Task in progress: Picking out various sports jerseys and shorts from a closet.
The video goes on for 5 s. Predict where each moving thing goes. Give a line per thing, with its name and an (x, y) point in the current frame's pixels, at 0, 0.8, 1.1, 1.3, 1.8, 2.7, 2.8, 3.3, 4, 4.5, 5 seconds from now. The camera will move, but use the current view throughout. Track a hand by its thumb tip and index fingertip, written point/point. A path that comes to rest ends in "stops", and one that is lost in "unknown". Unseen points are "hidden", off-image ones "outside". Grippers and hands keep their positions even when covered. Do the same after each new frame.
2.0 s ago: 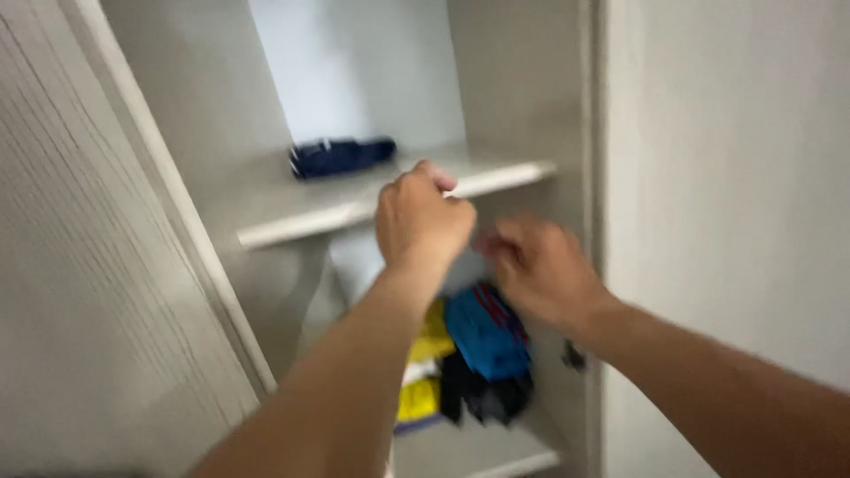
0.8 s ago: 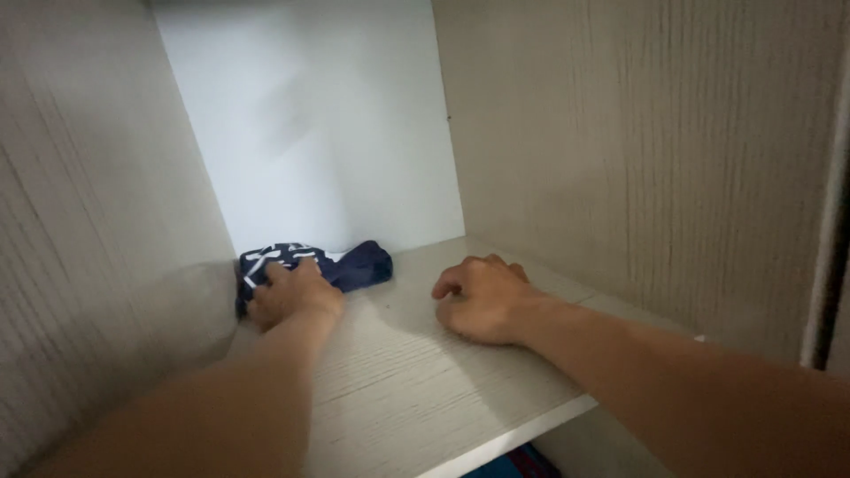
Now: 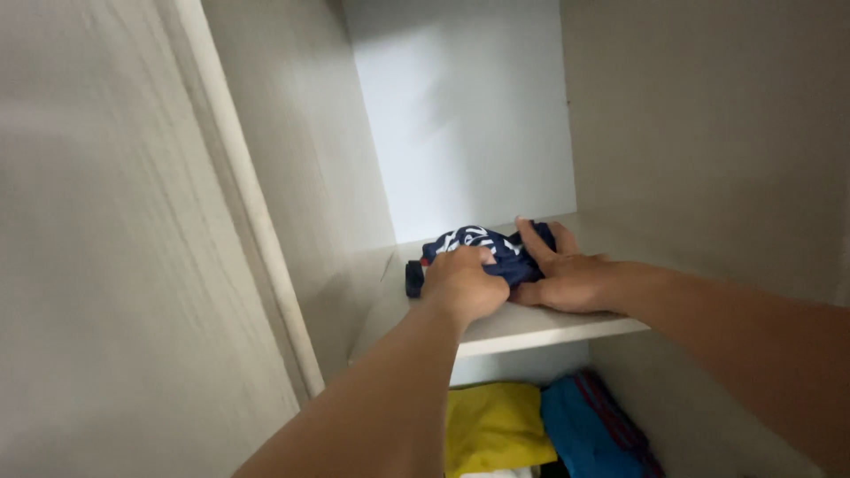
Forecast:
right hand: (514, 297)/(528, 220) outside unknown

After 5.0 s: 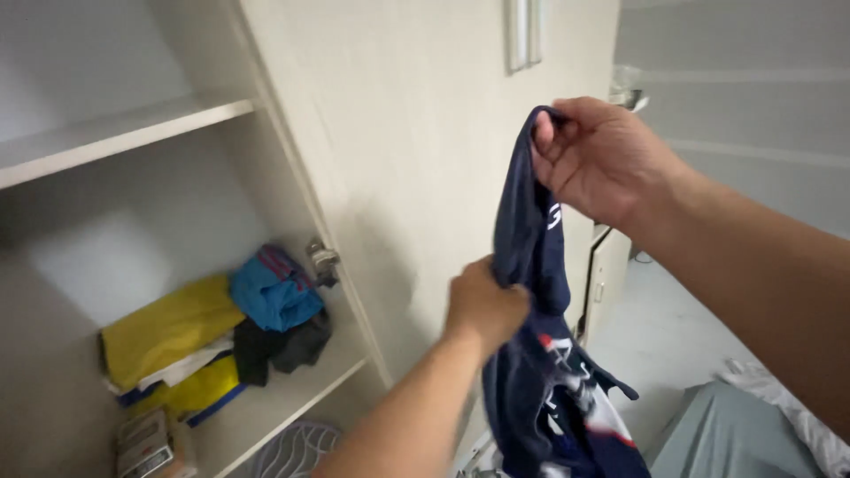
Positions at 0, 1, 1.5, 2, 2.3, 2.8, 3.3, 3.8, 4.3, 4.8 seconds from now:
navy PSG jersey: (545, 352) (461, 381) (393, 398) (279, 421) (259, 417) (297, 462) (329, 420) (352, 400) (306, 417) (306, 461)
left hand: (520, 290)/(518, 272) (367, 341)/(348, 323) (270, 345)/(257, 324) (216, 244)/(217, 251) (165, 253)/(168, 264) (50, 346)/(107, 358) (178, 394)/(171, 365) (153, 354)/(161, 339) (39, 372)/(51, 359) (36, 423)/(33, 418)
right hand: (565, 101)/(573, 113) (599, 203)/(585, 197) (534, 216)/(525, 221) (380, 351)/(378, 270) (345, 336)/(338, 331) (320, 317)/(332, 315) (391, 267)/(407, 268) (417, 242)/(429, 247) (395, 275)/(405, 261) (405, 309)/(419, 291)

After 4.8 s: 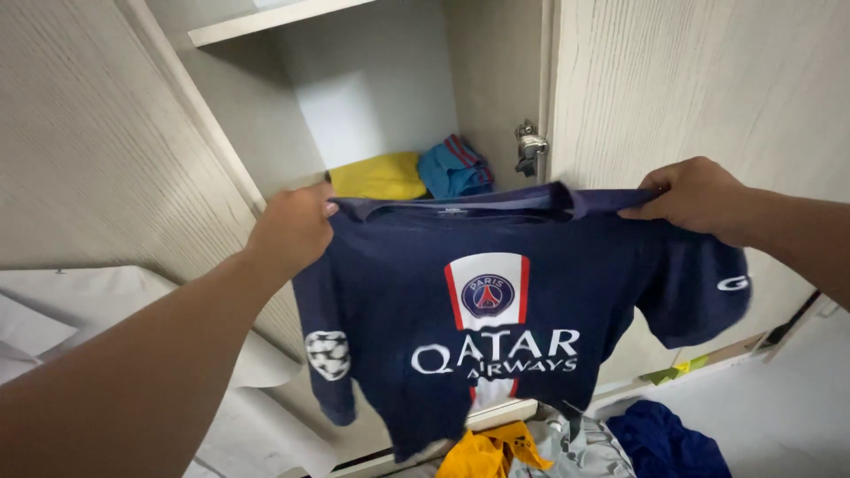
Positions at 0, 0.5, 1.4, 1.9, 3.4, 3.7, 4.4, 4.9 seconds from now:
navy PSG jersey: (494, 312) (498, 317) (484, 356) (512, 345) (578, 341) (667, 345) (787, 385) (787, 387)
left hand: (333, 204)/(329, 201) (325, 215)/(330, 220) (356, 223)/(354, 216) (382, 226)/(381, 229) (486, 213)/(478, 207) (602, 210)/(589, 205) (730, 197)/(715, 189) (742, 195)/(737, 188)
right hand: (624, 217)/(638, 207) (615, 201)/(622, 225) (577, 240)/(571, 255) (598, 204)/(588, 229) (728, 228)/(735, 224) outside outside outside

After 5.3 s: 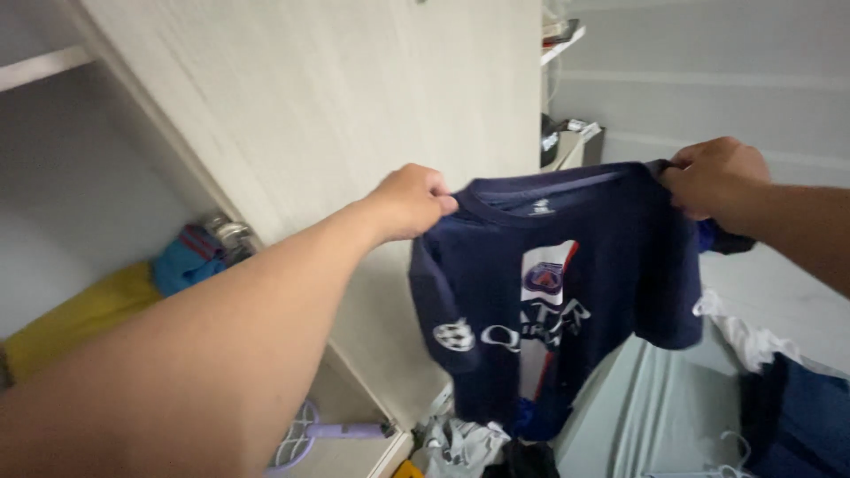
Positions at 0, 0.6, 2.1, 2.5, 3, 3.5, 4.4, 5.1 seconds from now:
navy PSG jersey: (545, 299) (540, 321) (518, 325) (507, 313) (485, 321) (426, 319) (344, 354) (309, 397)
left hand: (450, 201)/(443, 201) (462, 267)/(460, 260) (418, 272)/(427, 245) (395, 216)/(399, 212) (328, 203)/(316, 204) (254, 234)/(236, 235) (99, 319)/(71, 327) (24, 392)/outside
right hand: (663, 179)/(667, 180) (662, 181)/(654, 181) (635, 196)/(630, 200) (612, 178)/(609, 185) (570, 214)/(570, 201) (511, 180)/(521, 154) (426, 190)/(430, 183) (390, 211)/(394, 201)

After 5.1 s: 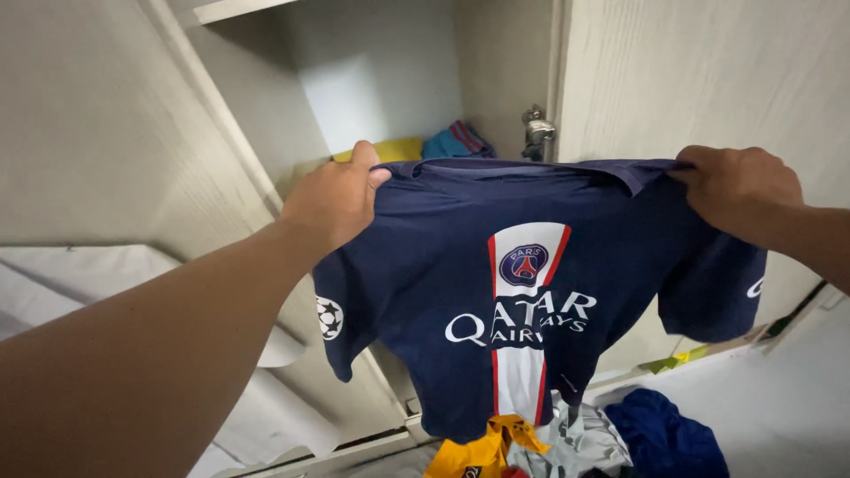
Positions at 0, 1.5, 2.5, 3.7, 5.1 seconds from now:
navy PSG jersey: (521, 289) (508, 293) stops
left hand: (384, 172)/(364, 166) (366, 183)/(348, 181) (370, 174)/(356, 167) (375, 175)/(359, 167) (380, 173)/(362, 167)
right hand: (678, 172)/(683, 166) (647, 191)/(652, 191) (652, 182)/(660, 177) (656, 183)/(665, 184) (655, 189)/(662, 187)

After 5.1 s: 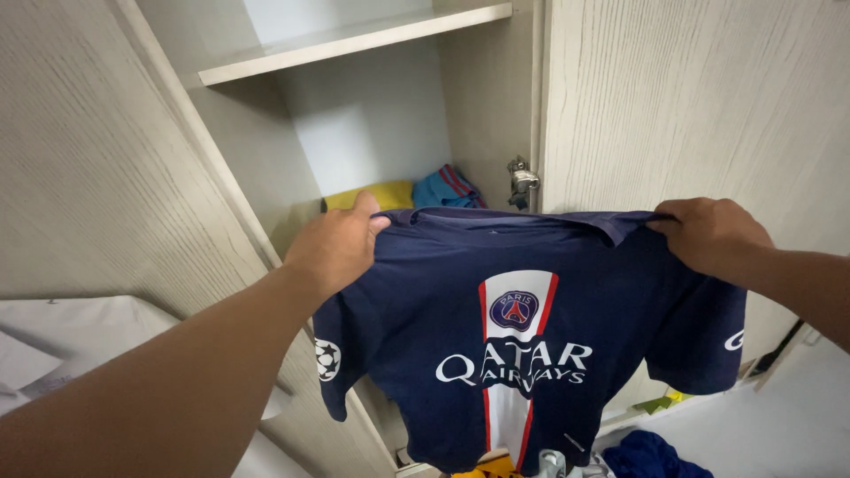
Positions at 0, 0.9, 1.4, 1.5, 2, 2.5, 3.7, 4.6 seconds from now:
navy PSG jersey: (515, 336) (504, 364) (504, 361) (505, 354) (535, 369) (529, 361) (438, 350) (450, 319)
left hand: (384, 218)/(365, 213) (375, 238)/(383, 242) (392, 249)/(393, 259) (412, 254)/(405, 268) (481, 272)/(498, 284) (484, 268)/(472, 226) (449, 273)/(449, 259) (390, 225)/(413, 249)
right hand: (651, 224)/(656, 221) (598, 247)/(599, 263) (571, 224)/(558, 236) (555, 219)/(541, 230) (492, 275)/(485, 283) (512, 271)/(496, 282) (504, 395)/(501, 335) (535, 251)/(533, 250)

